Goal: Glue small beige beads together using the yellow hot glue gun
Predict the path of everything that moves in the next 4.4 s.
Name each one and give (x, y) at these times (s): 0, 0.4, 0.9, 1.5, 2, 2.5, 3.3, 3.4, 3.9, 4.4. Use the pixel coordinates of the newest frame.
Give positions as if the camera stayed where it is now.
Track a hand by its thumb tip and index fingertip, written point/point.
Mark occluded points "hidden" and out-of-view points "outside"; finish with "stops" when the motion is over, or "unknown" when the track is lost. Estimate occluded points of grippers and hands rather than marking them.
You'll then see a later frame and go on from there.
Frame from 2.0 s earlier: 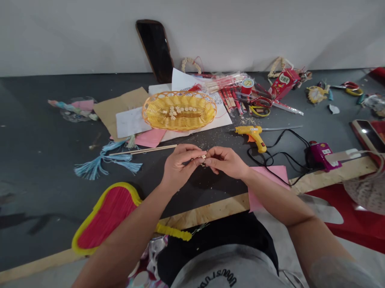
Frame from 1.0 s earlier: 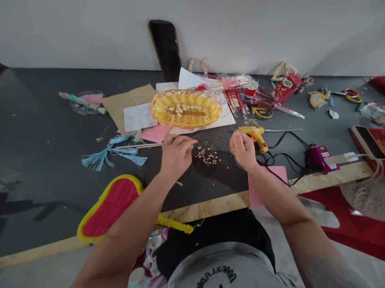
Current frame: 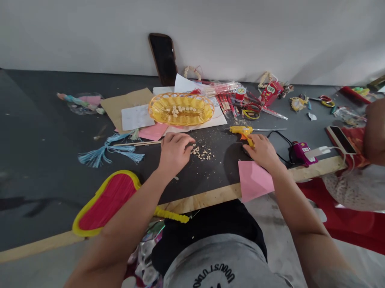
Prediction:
yellow hot glue gun: (244, 132) (243, 130) (234, 122) (234, 130) (225, 133) (222, 134) stops
small beige bead: hidden hidden (194, 151) (197, 141) (192, 138) stops
left hand: (192, 146)/(195, 144) (186, 138)/(189, 135) (192, 154)/(193, 153) (198, 141)/(196, 141) (194, 138)/(189, 137) stops
right hand: (244, 146)/(245, 138) (247, 136)/(249, 140) (239, 132)/(237, 127) (235, 130)/(226, 140) (228, 139)/(219, 147) (226, 141)/(219, 150) stops

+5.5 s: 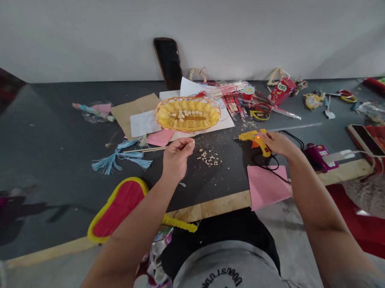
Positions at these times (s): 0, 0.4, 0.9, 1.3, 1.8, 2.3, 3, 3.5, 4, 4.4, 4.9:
glued beige bead cluster: (201, 150) (201, 150) (201, 150) (201, 150) (201, 150) (204, 144) (208, 154) stops
small beige bead: (193, 141) (190, 140) (189, 139) (187, 139) (184, 138) (192, 140) hidden hidden hidden hidden hidden
left hand: (197, 144)/(192, 141) (194, 141)/(189, 140) (190, 140)/(188, 139) (190, 140)/(186, 137) (187, 140)/(184, 137) (194, 143)/(192, 140) (204, 154)/(208, 154) (206, 155)/(211, 156) stops
right hand: (258, 134)/(265, 145) (209, 152)/(211, 153) (236, 136)/(232, 137) (224, 140)/(223, 141) (206, 149)/(203, 147) (205, 146)/(203, 145) (208, 156)/(208, 155) stops

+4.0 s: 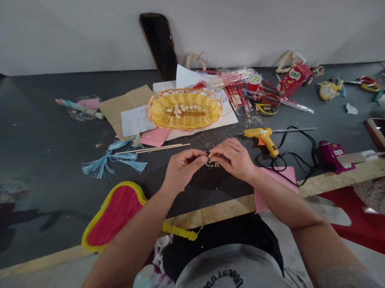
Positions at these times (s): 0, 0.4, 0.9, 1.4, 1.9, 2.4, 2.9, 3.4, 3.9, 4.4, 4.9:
right hand: (210, 158)/(209, 156) (208, 161)/(209, 158) (210, 161)/(209, 159) (209, 164)/(210, 161) (209, 166)/(208, 159) (210, 161)/(213, 161) stops

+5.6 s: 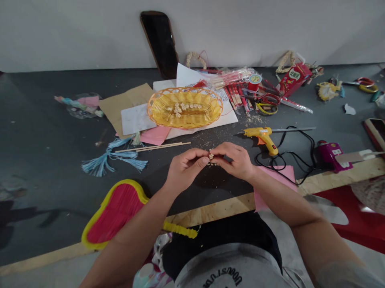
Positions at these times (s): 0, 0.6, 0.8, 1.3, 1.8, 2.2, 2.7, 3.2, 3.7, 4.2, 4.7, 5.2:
glued beige bead cluster: (211, 156) (210, 157) (209, 157) (209, 159) (210, 159) (207, 155) (187, 141) (200, 147) (192, 140) (193, 138) (191, 138) (197, 146)
left hand: (210, 158)/(211, 158) (210, 159)/(209, 158) (211, 159)/(209, 158) (210, 159)/(206, 163) (211, 160)/(208, 160) (208, 156)/(206, 156) (189, 142)/(187, 145) (201, 149)/(200, 148) (194, 142)/(194, 143) (192, 141)/(192, 141) (192, 142)/(192, 141) (197, 148)/(197, 148)
right hand: (210, 161)/(209, 156) (209, 161)/(209, 155) (210, 160)/(209, 158) (210, 162)/(207, 160) (210, 162)/(207, 159) (216, 156)/(210, 150) (215, 149)/(211, 149) (204, 152)/(204, 158) (242, 157)/(242, 165) (223, 196)/(219, 182) (220, 199)/(214, 185) (232, 191)/(224, 185)

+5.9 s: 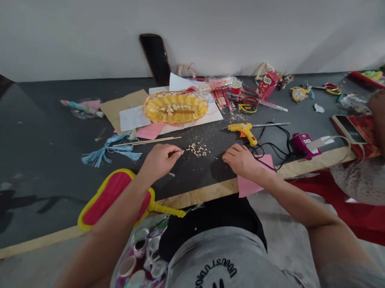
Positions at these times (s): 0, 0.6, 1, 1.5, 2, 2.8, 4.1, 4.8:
yellow hot glue gun: (243, 130) (243, 130) (243, 130) (243, 130) (243, 130) (241, 129) (232, 116) (216, 132)
small beige bead: hidden hidden hidden hidden hidden (190, 148) (183, 139) (183, 136)
left hand: (182, 152)/(184, 155) (182, 154)/(184, 158) (184, 154)/(184, 159) (186, 156)/(185, 160) (179, 156)/(181, 160) (188, 148)/(189, 149) (184, 139)/(184, 136) (185, 136)/(182, 137)
right hand: (226, 158)/(226, 161) (254, 154)/(257, 162) (244, 157)/(239, 154) (222, 148)/(220, 148) (208, 153)/(206, 154) (248, 138)/(247, 135) (234, 132)/(234, 120) (218, 138)/(213, 145)

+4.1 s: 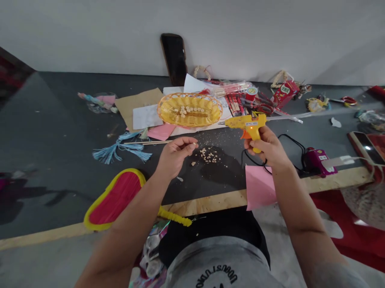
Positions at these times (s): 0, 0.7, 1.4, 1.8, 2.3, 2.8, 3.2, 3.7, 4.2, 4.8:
yellow hot glue gun: (249, 126) (230, 137) (226, 138) (226, 138) (226, 138) (226, 138) (225, 138) (227, 138) (257, 135) (251, 139)
small beige bead: (197, 144) (197, 142) (198, 143) (198, 143) (197, 143) (197, 143) (197, 143) (196, 142) (192, 140) (181, 136)
left hand: (198, 145)/(197, 141) (199, 142)/(195, 143) (200, 144)/(197, 142) (200, 144)/(196, 142) (200, 143)/(196, 142) (200, 144)/(196, 143) (200, 145)/(195, 143) (199, 144)/(195, 143) (194, 141)/(191, 139) (184, 138)/(180, 136)
right hand: (250, 143)/(251, 130) (233, 147)/(226, 153) (230, 150)/(229, 160) (230, 150)/(230, 160) (229, 151)/(231, 161) (229, 151)/(227, 160) (230, 151)/(224, 158) (232, 145)/(224, 150) (258, 136)/(260, 142) (199, 162)/(188, 163)

